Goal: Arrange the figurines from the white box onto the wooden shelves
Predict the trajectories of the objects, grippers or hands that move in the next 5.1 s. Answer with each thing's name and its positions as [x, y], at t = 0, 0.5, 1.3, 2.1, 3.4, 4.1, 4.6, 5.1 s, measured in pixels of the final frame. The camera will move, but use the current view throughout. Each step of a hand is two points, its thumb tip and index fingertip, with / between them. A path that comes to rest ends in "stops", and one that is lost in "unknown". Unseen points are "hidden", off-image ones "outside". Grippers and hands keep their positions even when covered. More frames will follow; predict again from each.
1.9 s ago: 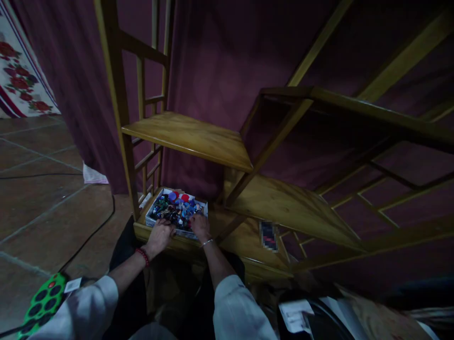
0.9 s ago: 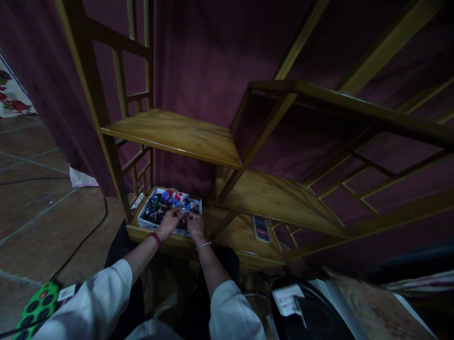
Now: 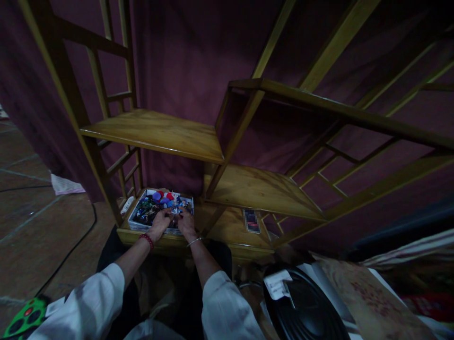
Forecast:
clear glass deer figurine: [175, 212] [175, 208] [171, 213] [175, 220] [167, 226] stops
left hand: [174, 216]/[176, 210] [174, 213]/[173, 206] [169, 215]/[169, 209] [169, 224]/[169, 216] [162, 224]/[163, 219] [162, 220]/[164, 213] [161, 221]/[164, 216] [160, 223]/[164, 218]

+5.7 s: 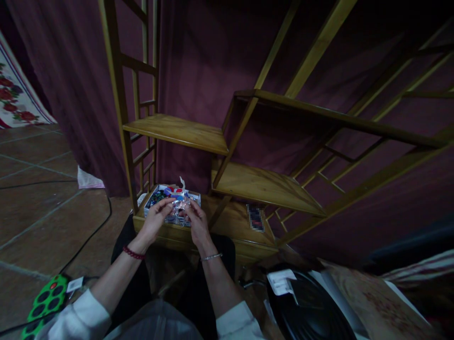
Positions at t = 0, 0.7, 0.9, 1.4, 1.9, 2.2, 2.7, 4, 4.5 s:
clear glass deer figurine: [180, 204] [181, 204] [183, 203] [189, 205] [191, 207] [195, 209] [201, 213] [233, 220] [248, 219]
left hand: [175, 205]/[176, 200] [175, 207]/[176, 204] [177, 208]/[176, 205] [185, 214]/[181, 209] [186, 213]/[186, 212] [188, 214]/[187, 213] [195, 218]/[197, 217] [231, 226]/[232, 228] [249, 227]/[249, 230]
right hand: [186, 205]/[185, 199] [187, 208]/[188, 198] [187, 209]/[190, 199] [190, 213]/[193, 202] [194, 216]/[195, 204] [203, 218]/[199, 207] [202, 225]/[204, 212] [232, 233]/[234, 231] [249, 231]/[249, 230]

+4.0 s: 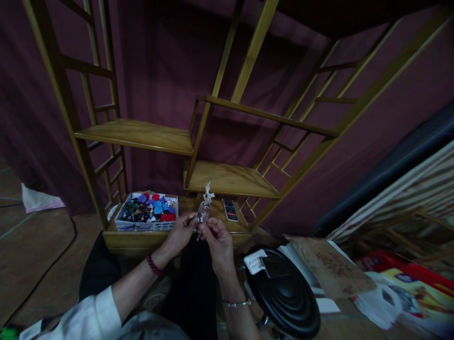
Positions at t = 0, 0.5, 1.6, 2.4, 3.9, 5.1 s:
clear glass deer figurine: [203, 213] [215, 211] [243, 198] [276, 189] [299, 181] [333, 160]
left hand: [201, 220]/[204, 222] [216, 218]/[217, 220] [239, 201]/[235, 202] [270, 193]/[261, 193] [288, 186]/[285, 183] [317, 165]/[317, 166]
right hand: [202, 226]/[204, 223] [215, 221]/[216, 220] [247, 207]/[246, 204] [277, 198]/[274, 195] [303, 189]/[299, 187] [336, 169]/[332, 167]

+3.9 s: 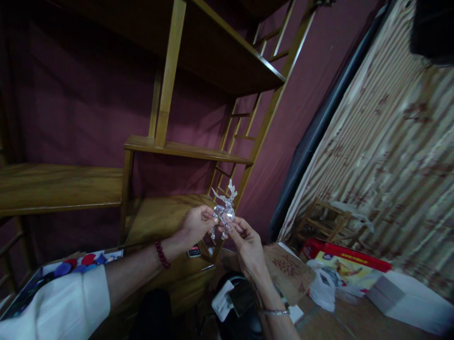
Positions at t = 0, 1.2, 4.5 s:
clear glass deer figurine: [225, 214] [244, 191] [220, 143]
left hand: [218, 221]/[216, 218] [236, 196]/[236, 196] [221, 142]/[225, 143]
right hand: [226, 225]/[226, 220] [245, 201]/[245, 198] unknown

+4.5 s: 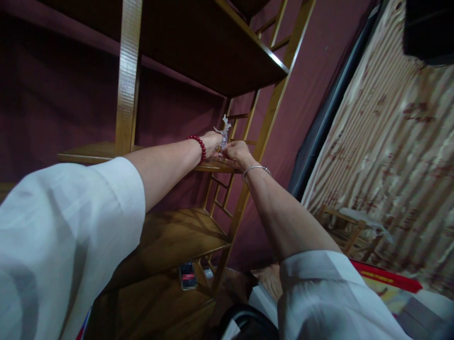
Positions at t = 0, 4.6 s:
clear glass deer figurine: [223, 142] [237, 140]
left hand: [225, 140]/[229, 142] [241, 148]/[242, 149]

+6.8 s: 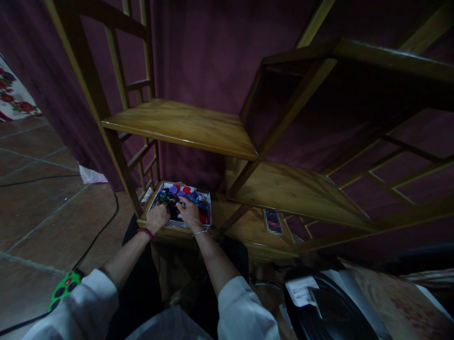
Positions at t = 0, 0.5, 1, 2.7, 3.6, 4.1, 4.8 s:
dark green figurine: [166, 199] [166, 198] [174, 197] [183, 202] [184, 202] [185, 202] [189, 206]
left hand: [168, 209]/[168, 209] [165, 208]/[166, 206] [169, 205]/[170, 198] [178, 212]/[172, 197] unknown
right hand: [178, 204]/[178, 197] [172, 201]/[175, 200] [183, 201]/[181, 198] [191, 210]/[191, 206] [185, 212]/[187, 205] [191, 205]/[189, 204] [194, 207]/[192, 207]

